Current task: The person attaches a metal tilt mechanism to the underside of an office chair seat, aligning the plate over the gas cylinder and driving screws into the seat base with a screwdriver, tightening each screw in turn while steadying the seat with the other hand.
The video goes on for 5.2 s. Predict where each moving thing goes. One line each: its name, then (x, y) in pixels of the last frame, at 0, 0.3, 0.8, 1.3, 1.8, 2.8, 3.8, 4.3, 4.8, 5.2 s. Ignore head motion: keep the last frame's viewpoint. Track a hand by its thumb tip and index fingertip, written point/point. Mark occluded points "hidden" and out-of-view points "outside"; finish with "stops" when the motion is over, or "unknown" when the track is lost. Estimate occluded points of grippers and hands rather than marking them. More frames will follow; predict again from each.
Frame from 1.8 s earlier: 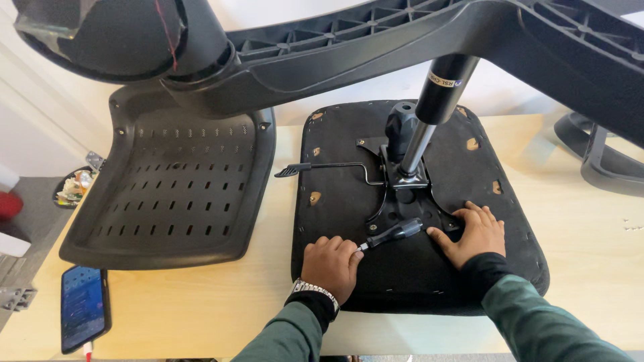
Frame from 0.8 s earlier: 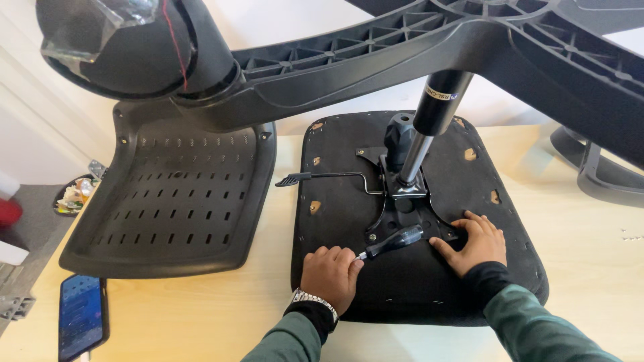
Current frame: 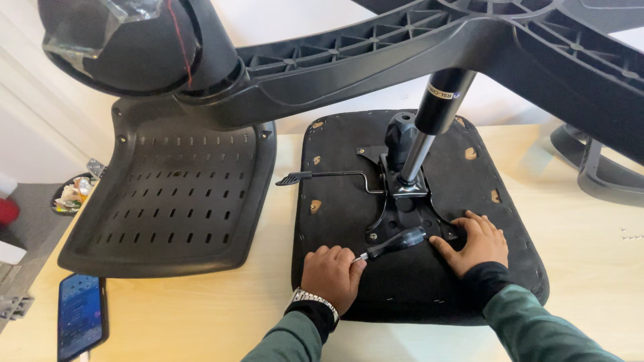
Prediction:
black-handled screwdriver: (378, 249) (379, 252) (380, 255) (379, 255) (380, 261) (382, 264) (391, 262) (384, 262) stops
left hand: (363, 262)/(350, 269) (364, 264)/(349, 270) (366, 264)/(350, 273) (366, 265)/(349, 275) (368, 269)/(350, 277) (369, 267)/(346, 282) stops
right hand: (434, 240)/(458, 223) (434, 241)/(457, 224) (435, 241)/(456, 223) (435, 241)/(457, 223) (437, 240)/(457, 221) (421, 269)/(421, 240) (426, 258)/(429, 242) (421, 262)/(429, 246) (421, 261)/(430, 240) (410, 274)/(416, 235)

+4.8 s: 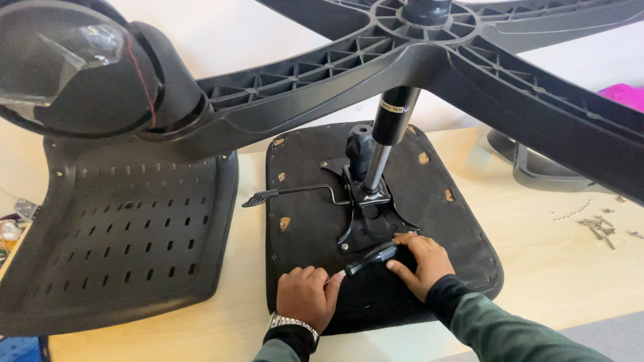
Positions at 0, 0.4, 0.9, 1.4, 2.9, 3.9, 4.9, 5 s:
black-handled screwdriver: (356, 266) (356, 270) (359, 269) (398, 244) (422, 218) stops
left hand: (341, 274)/(321, 293) (342, 276)/(322, 293) (345, 277)/(327, 287) (335, 280)/(315, 243) (335, 284)/(328, 267) (337, 290)/(331, 270) stops
right hand: (391, 263)/(397, 241) (382, 277)/(384, 238) (377, 275)/(378, 244) (415, 256)/(429, 238) (437, 250)/(458, 221) (442, 246)/(454, 229) (430, 251)/(449, 234) (428, 251)/(446, 235)

